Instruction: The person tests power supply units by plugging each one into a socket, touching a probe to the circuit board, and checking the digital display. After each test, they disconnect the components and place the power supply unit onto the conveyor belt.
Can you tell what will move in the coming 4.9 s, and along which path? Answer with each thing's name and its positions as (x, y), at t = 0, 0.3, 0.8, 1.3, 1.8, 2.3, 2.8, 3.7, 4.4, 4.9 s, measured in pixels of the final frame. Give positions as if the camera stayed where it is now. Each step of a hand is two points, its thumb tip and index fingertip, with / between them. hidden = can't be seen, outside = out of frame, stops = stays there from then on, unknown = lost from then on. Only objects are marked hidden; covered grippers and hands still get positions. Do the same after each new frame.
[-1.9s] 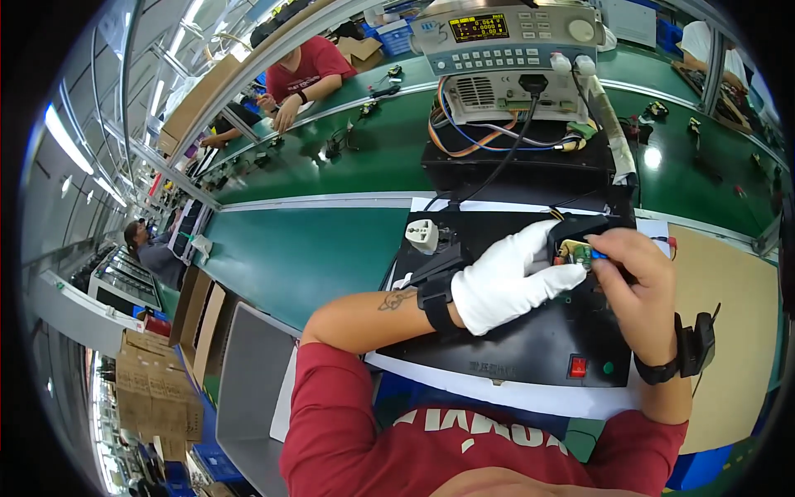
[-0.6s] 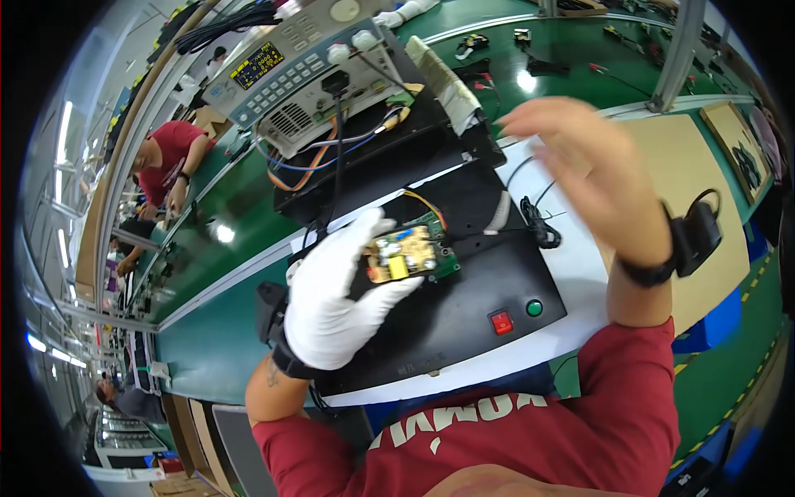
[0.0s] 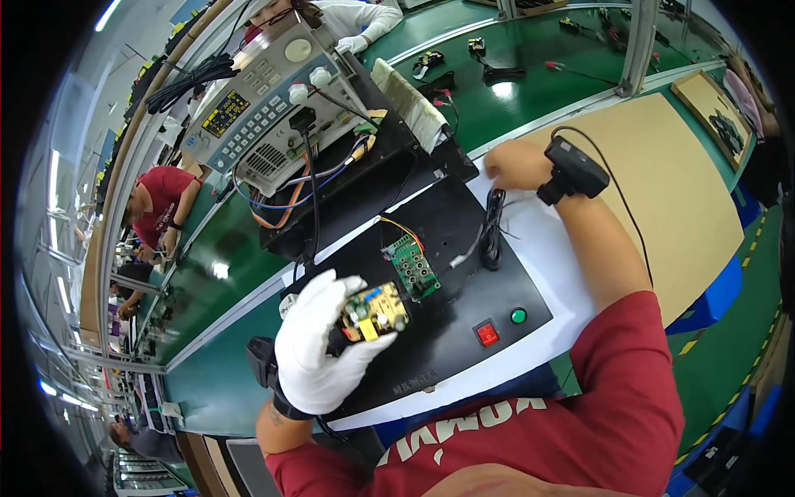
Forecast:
open power supply unit with black cable: (373, 312) (337, 352) (209, 350) (280, 350) (296, 350) (306, 350) (299, 346) (297, 339) (295, 353) (301, 358)
left hand: (383, 340)/(345, 285) (358, 371)/(313, 325) (230, 362)/(187, 345) (302, 361)/(272, 333) (312, 373)/(274, 337) (324, 384)/(289, 338) (334, 389)/(274, 333) (322, 395)/(289, 335) (326, 385)/(294, 334) (328, 382)/(298, 333)
right hand: (506, 174)/(501, 165) (544, 146)/(544, 134) (521, 115)/(523, 102) (457, 261)/(474, 256) (411, 238)/(426, 255) (416, 248)/(429, 242) (417, 254)/(428, 251) (414, 263)/(427, 256) (423, 270)/(435, 259) (424, 269)/(431, 260)

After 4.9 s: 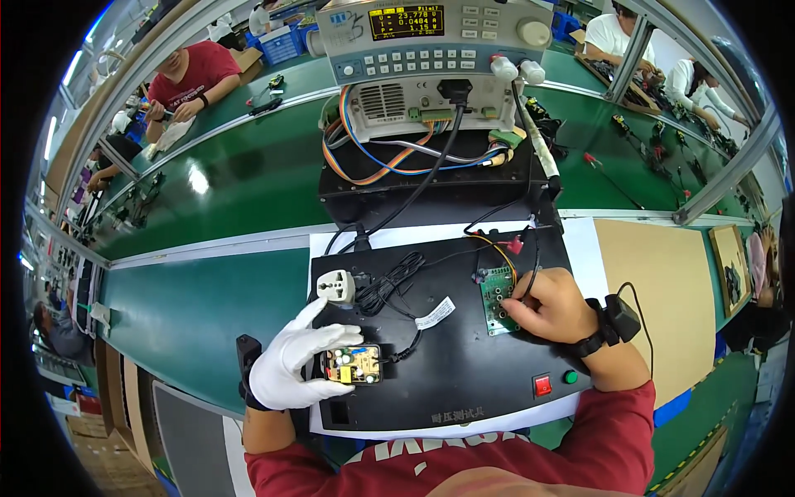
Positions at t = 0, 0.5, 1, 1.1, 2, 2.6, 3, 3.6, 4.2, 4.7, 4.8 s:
open power supply unit with black cable: (353, 364) (353, 363) (354, 358) (353, 360) (173, 207) hidden hidden (287, 144) stops
open power supply unit with black cable: hidden hidden hidden hidden hidden (537, 112) (603, 158) (635, 183) (515, 396) (453, 367) (412, 357)
left hand: (349, 388)/(348, 326) (349, 387)/(350, 325) (363, 379)/(328, 320) (365, 379)/(325, 322) (179, 201)/(171, 212) (303, 170)/(294, 157) (260, 210)/(249, 194) (286, 242)/(272, 208) (495, 411)/(515, 352) (437, 384)/(455, 336) (430, 382)/(445, 338)
right hand: (508, 306)/(522, 301) (511, 307)/(523, 304) (519, 301)/(531, 301) (549, 292)/(555, 289) (606, 159)/(591, 137) (557, 160)/(559, 138) (649, 187)/(649, 187) (633, 191)/(645, 181) (518, 396)/(522, 354) (625, 251)/(612, 225) (622, 234)/(610, 218)

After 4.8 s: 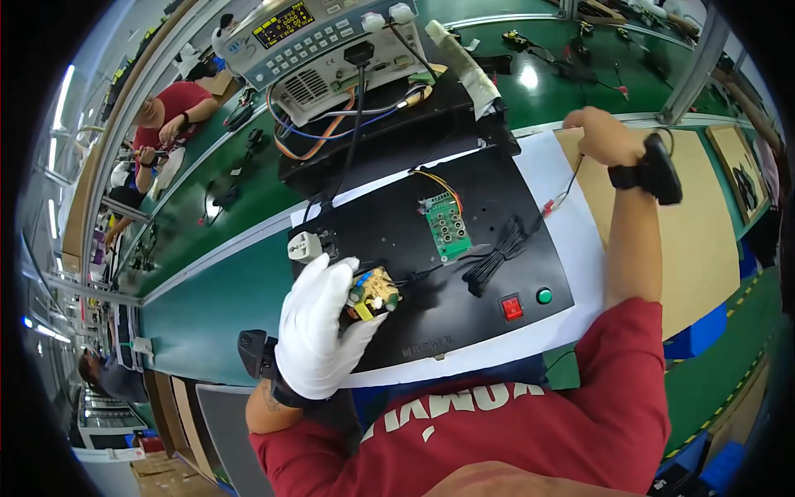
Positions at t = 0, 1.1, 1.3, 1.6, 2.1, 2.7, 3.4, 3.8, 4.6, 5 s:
open power supply unit with black cable: (370, 294) (290, 284) (295, 303) (298, 306) (314, 311) (318, 322) (319, 330) (330, 322) (334, 322) (331, 315)
left hand: (376, 311)/(353, 259) (297, 306)/(240, 266) (299, 315)/(253, 274) (306, 320)/(263, 275) (328, 331)/(283, 267) (326, 342)/(294, 270) (325, 342)/(293, 270) (330, 336)/(298, 272) (332, 335)/(301, 271) (336, 324)/(285, 272)
right hand: (591, 140)/(575, 127) (452, 189)/(451, 191) (441, 197)/(439, 197) (442, 196)/(440, 196) (448, 203)/(449, 196) (461, 212)/(471, 206) (470, 236)/(469, 224) (448, 235)/(462, 206) (456, 230)/(470, 214) (528, 177)/(537, 186)

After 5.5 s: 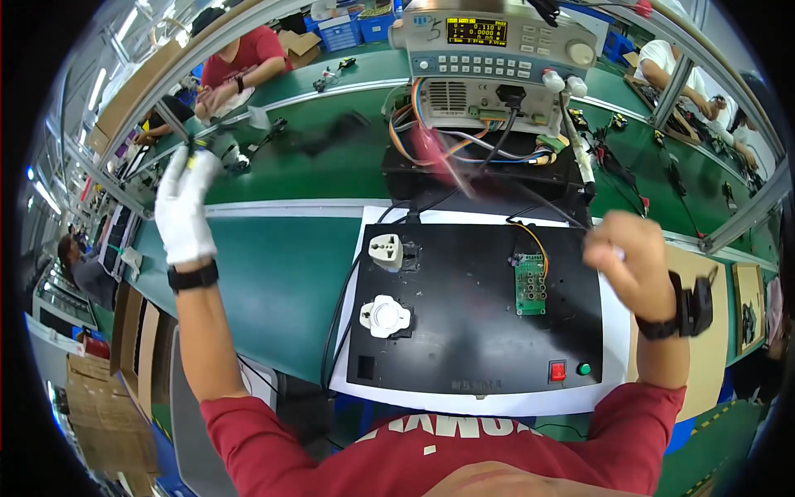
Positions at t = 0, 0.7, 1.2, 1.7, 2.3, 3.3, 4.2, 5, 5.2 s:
open power supply unit with black cable: (195, 149) (290, 119) stops
open power supply unit with black cable: (579, 119) (610, 151) (619, 162) (641, 159) (534, 337) (266, 164) (364, 295) (390, 317) (392, 312)
left hand: (205, 166)/(188, 151) (369, 148)/(369, 137) (353, 166)/(352, 149) (345, 199)/(341, 174) (513, 352)/(543, 291) (298, 191)/(228, 127) (365, 316)/(331, 261) (381, 343)/(387, 277) (372, 338)/(389, 277)
right hand: (596, 252)/(603, 252) (646, 217)/(644, 211) (644, 186)/(650, 171) (647, 177)/(655, 163) (561, 349)/(571, 311) (589, 276)/(590, 272) (566, 254)/(561, 245) (565, 248)/(554, 240) (555, 255)/(550, 249)

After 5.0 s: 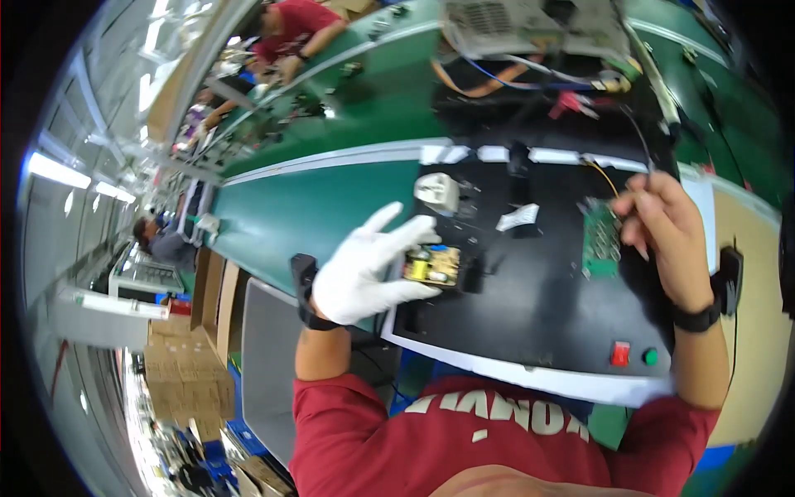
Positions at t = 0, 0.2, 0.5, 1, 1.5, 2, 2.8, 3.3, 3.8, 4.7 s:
open power supply unit with black cable: (431, 265) (446, 258) (447, 260) (429, 262) (434, 267) (435, 266) (419, 269) (367, 263) (249, 114) hidden
left hand: (426, 293)/(430, 220) (419, 287)/(433, 220) (419, 298)/(414, 209) (432, 293)/(440, 224) (435, 298)/(444, 229) (434, 296)/(440, 227) (439, 292)/(412, 201) (435, 281)/(362, 207) (261, 112)/(256, 119) (393, 99)/(388, 90)
right hand: (641, 194)/(630, 184) (630, 203)/(624, 194) (617, 224)/(620, 219) (623, 244)/(624, 238) (618, 252)/(632, 243) (620, 245)/(628, 244) (706, 233)/(692, 230) unknown

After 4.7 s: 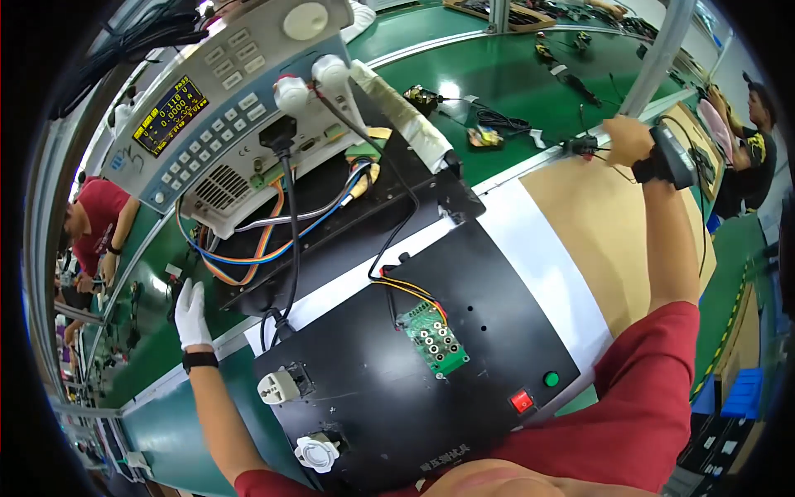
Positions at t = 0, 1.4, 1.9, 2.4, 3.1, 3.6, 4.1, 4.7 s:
open power supply unit with black cable: (484, 137) (308, 414) (267, 419) (168, 428) (283, 456) (292, 456) (314, 452) (317, 453)
left hand: (198, 288)/(191, 278) (325, 439)/(285, 414) (290, 452)/(228, 437) (200, 437)/(123, 427) (305, 459)/(234, 415) (297, 461)/(244, 416) (331, 464)/(255, 426) (327, 470)/(296, 424)
right hand: (597, 151)/(592, 125) (556, 257)/(548, 236) (554, 324)/(550, 299) (555, 230)/(550, 227) (514, 320)/(494, 299) (478, 286)/(456, 275) (468, 283)/(449, 272) (453, 326)/(460, 315)

